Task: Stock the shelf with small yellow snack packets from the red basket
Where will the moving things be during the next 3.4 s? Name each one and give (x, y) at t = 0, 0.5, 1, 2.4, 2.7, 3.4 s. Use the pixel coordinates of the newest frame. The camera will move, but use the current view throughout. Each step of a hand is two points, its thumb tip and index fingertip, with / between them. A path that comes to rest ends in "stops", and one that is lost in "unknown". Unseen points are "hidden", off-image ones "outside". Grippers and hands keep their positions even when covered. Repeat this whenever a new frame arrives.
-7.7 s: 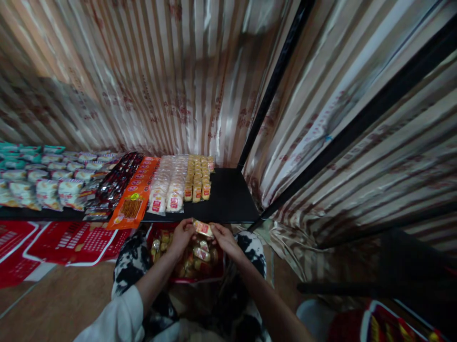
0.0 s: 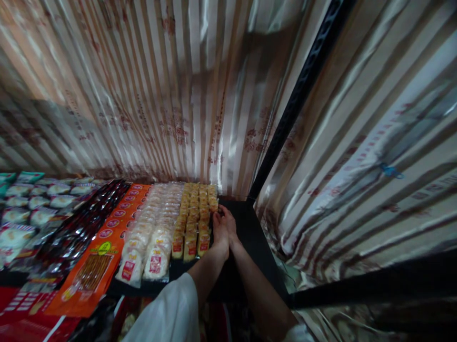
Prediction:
left hand: (226, 218)/(225, 207) (233, 216)/(231, 204) (231, 259)/(225, 244) outside/(155, 340) outside/(157, 337) outside
right hand: (218, 217)/(215, 209) (218, 217)/(216, 208) (224, 236)/(227, 227) outside/(156, 329) (167, 341)/(161, 327) outside/(181, 311)

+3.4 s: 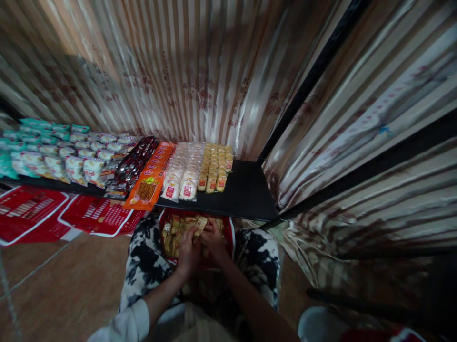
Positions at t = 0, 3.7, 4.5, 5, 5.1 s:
small yellow snack packet: (201, 226) (230, 168) stops
left hand: (195, 241)/(199, 229) (243, 196)/(240, 186) (181, 233)/(183, 230) unknown
right hand: (202, 231)/(207, 219) (237, 188)/(238, 179) (189, 238)/(185, 233) (184, 235)/(181, 229) (184, 234)/(181, 229)

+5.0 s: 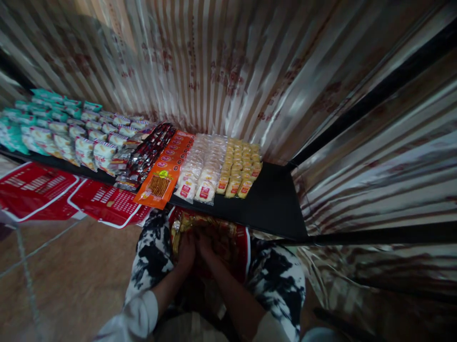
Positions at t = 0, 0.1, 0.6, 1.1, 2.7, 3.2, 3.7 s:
small yellow snack packet: hidden hidden (202, 238) (225, 241) (260, 177) (256, 175) (256, 176)
right hand: (193, 237)/(190, 230) (194, 236)/(191, 230) (210, 239)/(205, 231) (232, 237)/(231, 223) (260, 185)/(258, 177) (258, 182)/(258, 174) (258, 184)/(262, 178)

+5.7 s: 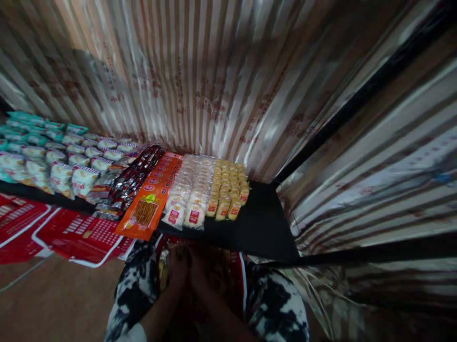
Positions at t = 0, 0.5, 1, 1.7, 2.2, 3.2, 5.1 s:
small yellow snack packet: hidden (194, 266) (218, 271) (256, 217) (246, 203) stops
left hand: (182, 252)/(184, 247) (187, 269)/(192, 260) (209, 260)/(217, 253) (255, 236)/(254, 224) (253, 221)/(245, 211) (251, 226)/(248, 217) (198, 257)/(197, 254)
right hand: (184, 252)/(177, 249) (201, 271)/(197, 254) (220, 270)/(214, 258) (258, 219)/(256, 213) (248, 206)/(247, 200) (250, 214)/(249, 208) (207, 265)/(200, 258)

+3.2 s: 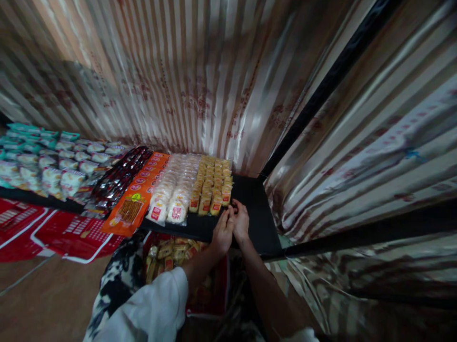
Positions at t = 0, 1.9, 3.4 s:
left hand: (230, 220)/(229, 211) (185, 253)/(185, 250) (212, 241)/(219, 231)
right hand: (231, 208)/(231, 202) (193, 259)/(187, 253) (231, 239)/(231, 231)

